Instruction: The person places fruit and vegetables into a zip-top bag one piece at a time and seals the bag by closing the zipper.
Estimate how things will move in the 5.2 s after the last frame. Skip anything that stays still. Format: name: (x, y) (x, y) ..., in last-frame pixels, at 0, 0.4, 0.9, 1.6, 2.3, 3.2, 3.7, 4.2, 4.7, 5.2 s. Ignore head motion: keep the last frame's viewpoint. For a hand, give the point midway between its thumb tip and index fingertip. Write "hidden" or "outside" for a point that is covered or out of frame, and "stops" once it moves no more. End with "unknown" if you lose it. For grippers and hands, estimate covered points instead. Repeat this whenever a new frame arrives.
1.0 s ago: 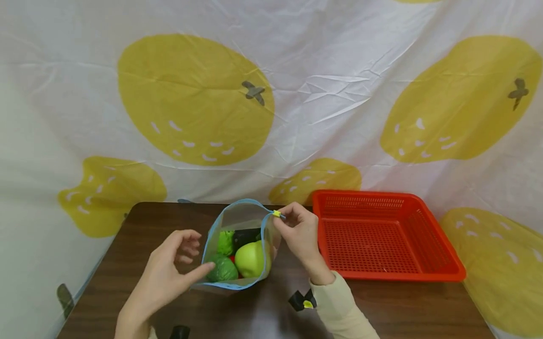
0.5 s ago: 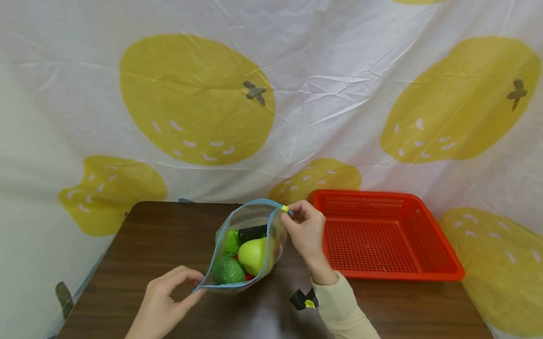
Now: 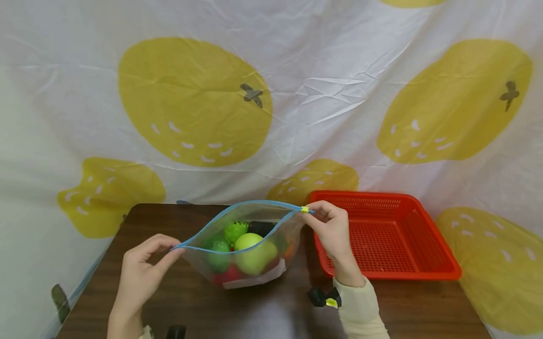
clear zip-top bag of fruit and vegetables: (243, 246) (253, 266) stops
left hand: (186, 245) (186, 228) (193, 216) (205, 206) (310, 210) (291, 212) (252, 212) (204, 212) (201, 221) (216, 251)
right hand: (295, 209) (313, 222) (309, 219) (306, 210) (308, 213) (308, 216) (308, 216) (310, 217) (310, 217) (304, 217)

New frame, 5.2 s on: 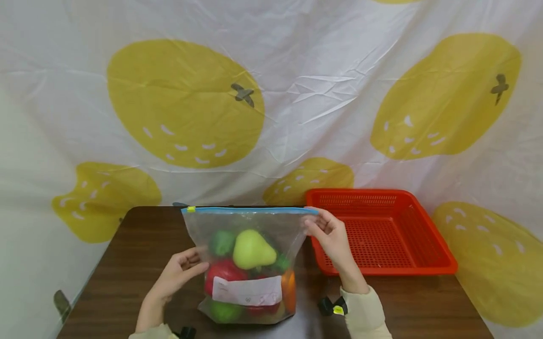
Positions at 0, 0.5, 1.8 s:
clear zip-top bag of fruit and vegetables: (249, 265) (250, 263) (256, 292)
left hand: (211, 251) (217, 263) (232, 266)
right hand: (298, 215) (279, 242) (284, 260)

